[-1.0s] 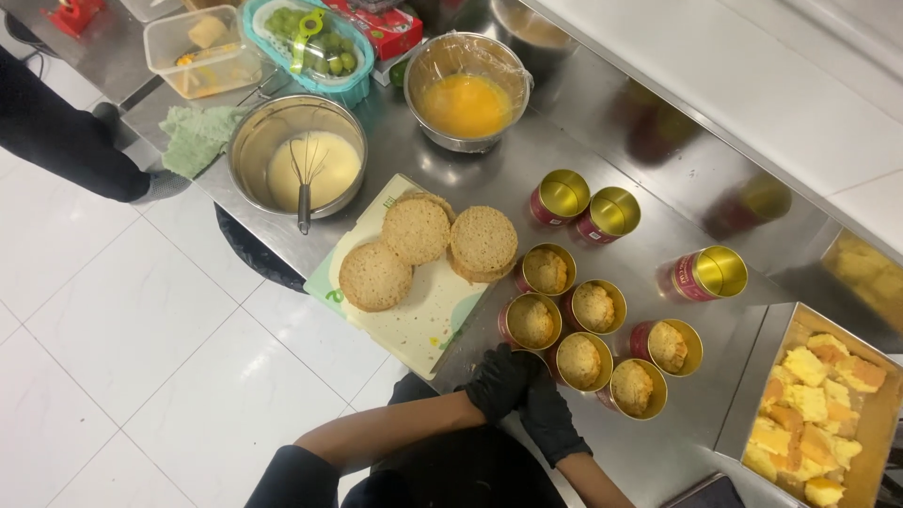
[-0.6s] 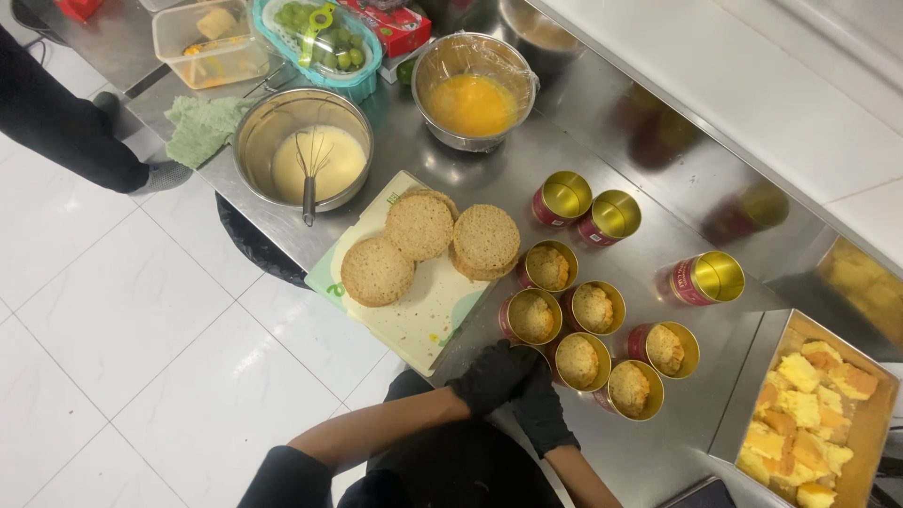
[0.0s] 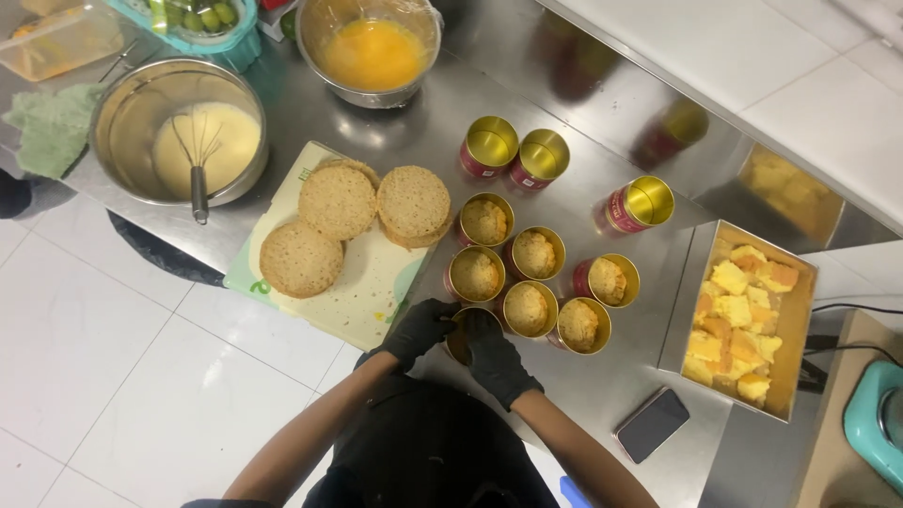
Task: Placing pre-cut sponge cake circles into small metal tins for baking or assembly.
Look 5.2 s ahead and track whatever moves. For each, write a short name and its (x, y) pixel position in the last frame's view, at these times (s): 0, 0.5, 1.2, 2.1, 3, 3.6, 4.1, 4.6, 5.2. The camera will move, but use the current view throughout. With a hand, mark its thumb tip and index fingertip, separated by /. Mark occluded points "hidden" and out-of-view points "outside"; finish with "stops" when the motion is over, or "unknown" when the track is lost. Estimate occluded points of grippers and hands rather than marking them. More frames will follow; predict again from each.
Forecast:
small red metal tin with gold interior: (470, 336) (468, 337) (469, 343) (467, 361) (472, 341) (470, 345) (465, 353) (468, 354) (466, 364)
left hand: (455, 323)/(459, 308) (455, 317)/(465, 304) (469, 317)/(479, 308) (465, 334)/(470, 331) (447, 332)/(453, 317) (451, 325)/(462, 317) (459, 326)/(468, 320) (445, 332)/(455, 325) (447, 344)/(453, 333)
right hand: (472, 350)/(472, 328) (464, 348)/(451, 327) (458, 347)/(453, 329) (455, 365)/(448, 353) (453, 344)/(454, 340) (454, 360)/(446, 341) (447, 345)/(449, 340) (446, 350)/(447, 346) (448, 371)/(442, 358)

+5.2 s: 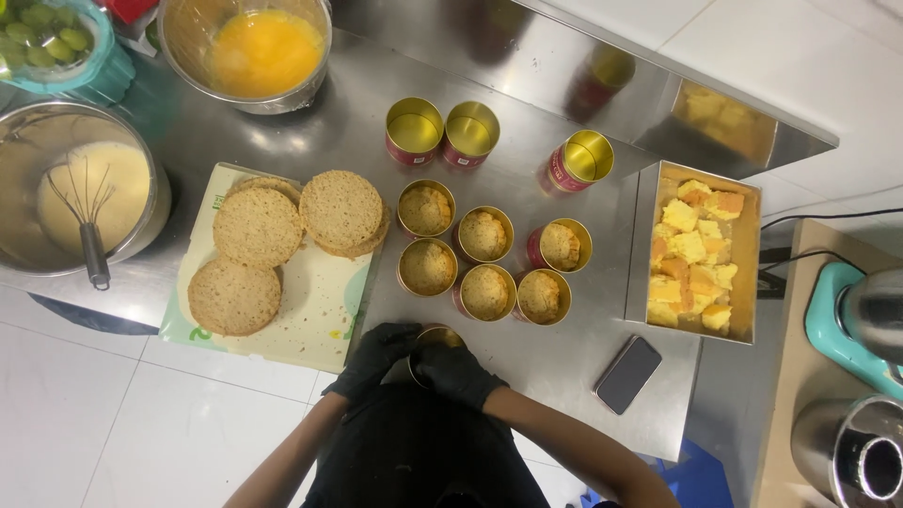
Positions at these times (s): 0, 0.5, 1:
small red metal tin with gold interior: (436, 356) (512, 371) (590, 293)
left hand: (410, 342)/(414, 329) (396, 347)/(403, 332) (392, 347)/(397, 331)
right hand: (420, 366)/(412, 355) (503, 380)/(502, 361) (576, 284)/(579, 282)

